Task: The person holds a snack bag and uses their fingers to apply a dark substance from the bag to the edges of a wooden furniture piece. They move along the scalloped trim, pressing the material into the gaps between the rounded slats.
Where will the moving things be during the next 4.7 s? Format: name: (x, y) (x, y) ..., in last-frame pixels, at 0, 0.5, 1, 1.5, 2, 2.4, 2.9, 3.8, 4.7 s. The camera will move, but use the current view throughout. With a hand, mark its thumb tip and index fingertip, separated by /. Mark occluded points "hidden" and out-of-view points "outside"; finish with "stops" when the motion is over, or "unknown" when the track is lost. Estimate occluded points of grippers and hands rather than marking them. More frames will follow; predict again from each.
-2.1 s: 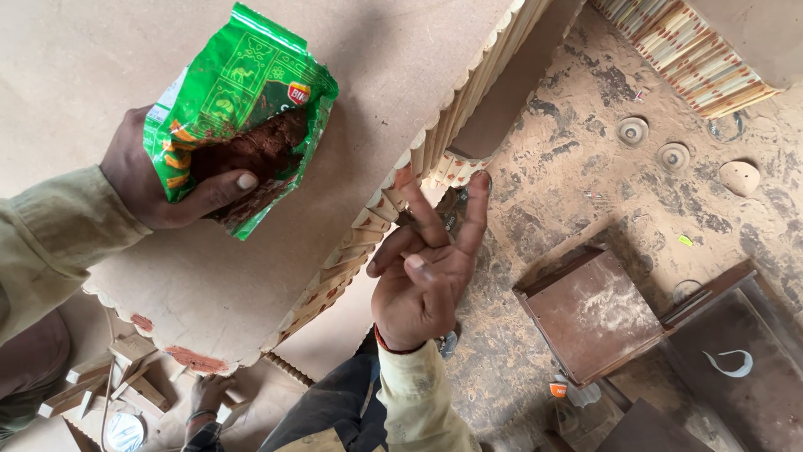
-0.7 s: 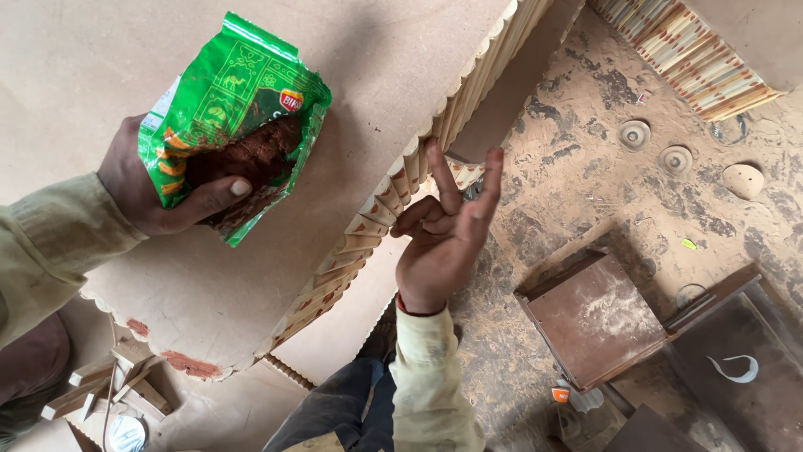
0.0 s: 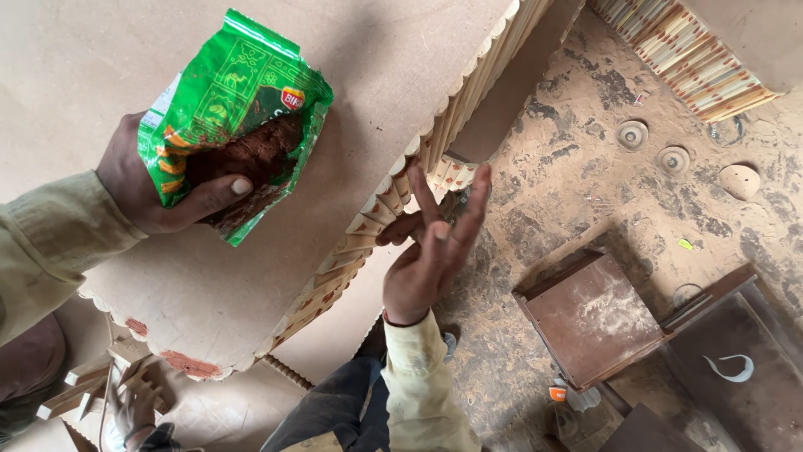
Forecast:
right hand: (446, 225)/(477, 176) (502, 230)/(491, 183) (472, 219)/(480, 181) (442, 210)/(465, 169) (469, 215)/(482, 171) (496, 223)/(484, 172) (504, 221)/(479, 175) (455, 213)/(465, 173) (492, 222)/(474, 181)

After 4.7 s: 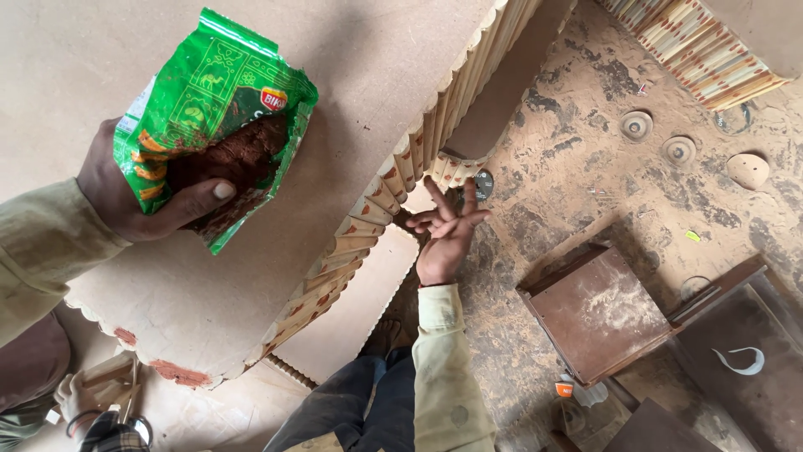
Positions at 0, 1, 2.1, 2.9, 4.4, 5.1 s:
green snack bag of brown putty: (216, 128) (174, 122) (204, 133) (199, 141) (214, 113) (216, 116)
left hand: (230, 188)/(224, 144) (176, 192)/(184, 142) (187, 167)/(241, 140) (161, 141)/(201, 113) (207, 139)/(214, 84) (215, 140)/(220, 87)
right hand: (490, 218)/(471, 176) (517, 331)/(497, 281) (195, 258)/(224, 176) (558, 232)/(481, 186) (457, 236)/(417, 211) (439, 250)/(405, 212)

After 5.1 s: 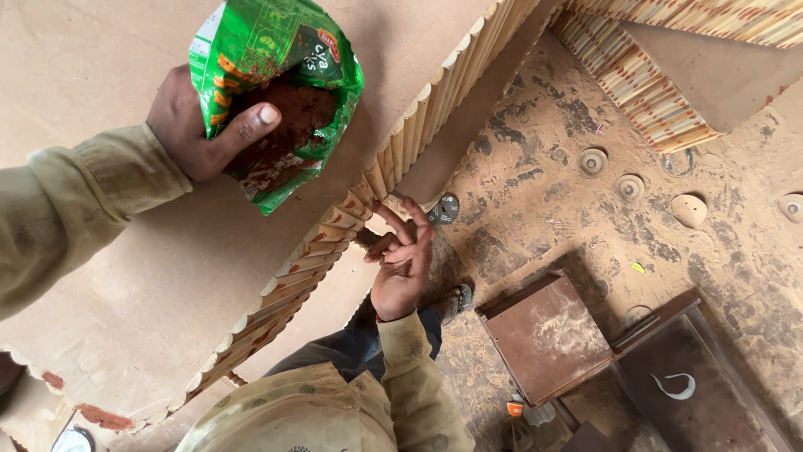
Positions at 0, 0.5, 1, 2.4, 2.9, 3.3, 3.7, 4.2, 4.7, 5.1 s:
green snack bag of brown putty: (277, 97) (281, 100) (282, 100) (281, 104) (285, 106) stops
left hand: (277, 115)/(281, 75) (278, 118)/(284, 83) (279, 118)/(282, 84) (277, 124)/(281, 94) stops
right hand: (433, 236)/(405, 204) (424, 229)/(407, 194) (445, 225)/(417, 197) (454, 218)/(414, 218) (474, 234)/(437, 169) (440, 233)/(435, 171) (447, 236)/(441, 174) (455, 259)/(443, 192) (444, 257)/(440, 184) (458, 254)/(437, 202)

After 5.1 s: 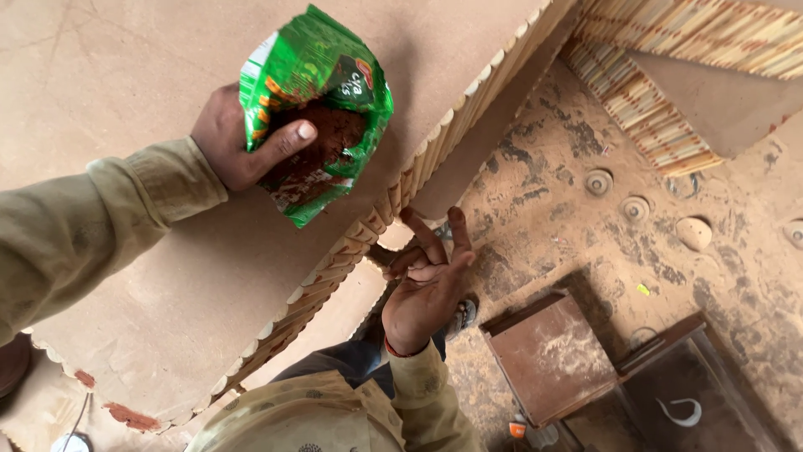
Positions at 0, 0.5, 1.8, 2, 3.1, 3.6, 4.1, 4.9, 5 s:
green snack bag of brown putty: (315, 114) (304, 112) (281, 106) (275, 108) (274, 113) (282, 116) (280, 117) (286, 123) (288, 122)
left hand: (310, 132)/(313, 99) (304, 127)/(306, 95) (291, 128)/(287, 83) (287, 127)/(283, 82) (288, 136)/(280, 93) (293, 139)/(289, 96) (290, 141)/(289, 98) (295, 144)/(295, 100) (295, 145)/(296, 102)
right hand: (475, 260)/(453, 209) (468, 280)/(428, 292) (428, 247)/(415, 210) (450, 250)/(428, 211) (464, 242)/(445, 197) (415, 224)/(438, 184) (466, 231)/(451, 185) (481, 232)/(472, 187) (481, 229)/(473, 188)

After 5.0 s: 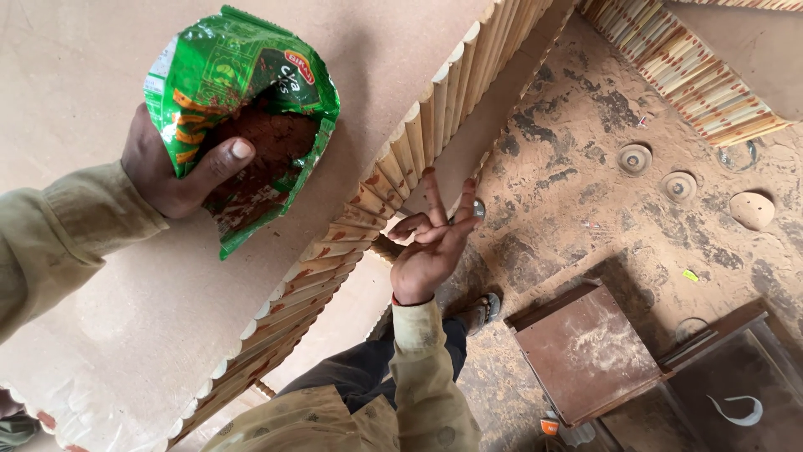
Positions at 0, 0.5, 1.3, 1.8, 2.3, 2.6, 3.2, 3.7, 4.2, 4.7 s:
green snack bag of brown putty: (243, 126) (246, 127) (255, 132) (268, 133) (265, 137) (271, 135) (274, 136) (271, 133) stops
left hand: (249, 151)/(254, 102) (250, 152)/(255, 108) (259, 152)/(264, 110) (270, 156)/(276, 112) stops
right hand: (479, 227)/(472, 179) (479, 228)/(466, 180) (493, 236)/(472, 173) (446, 240)/(487, 173) (441, 234)/(485, 158) (461, 236)/(479, 153) (492, 242)/(489, 156) (466, 257)/(471, 171) (410, 244)/(460, 179) (458, 261)/(463, 177)

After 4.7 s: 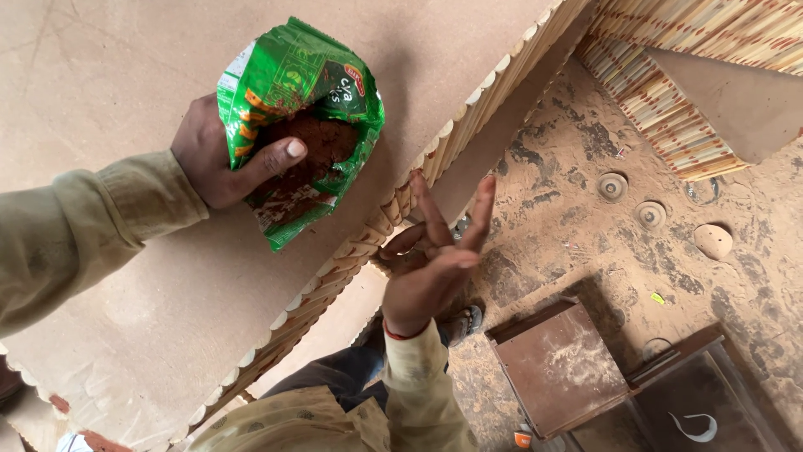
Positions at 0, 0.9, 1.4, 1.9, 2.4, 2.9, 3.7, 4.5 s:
right hand: (476, 266)/(481, 188) (501, 235)/(511, 165) (462, 225)/(510, 156) (426, 217)/(506, 151) (497, 236)/(510, 161) (551, 235)/(526, 173) (482, 211)/(473, 169) (483, 218)/(476, 170)

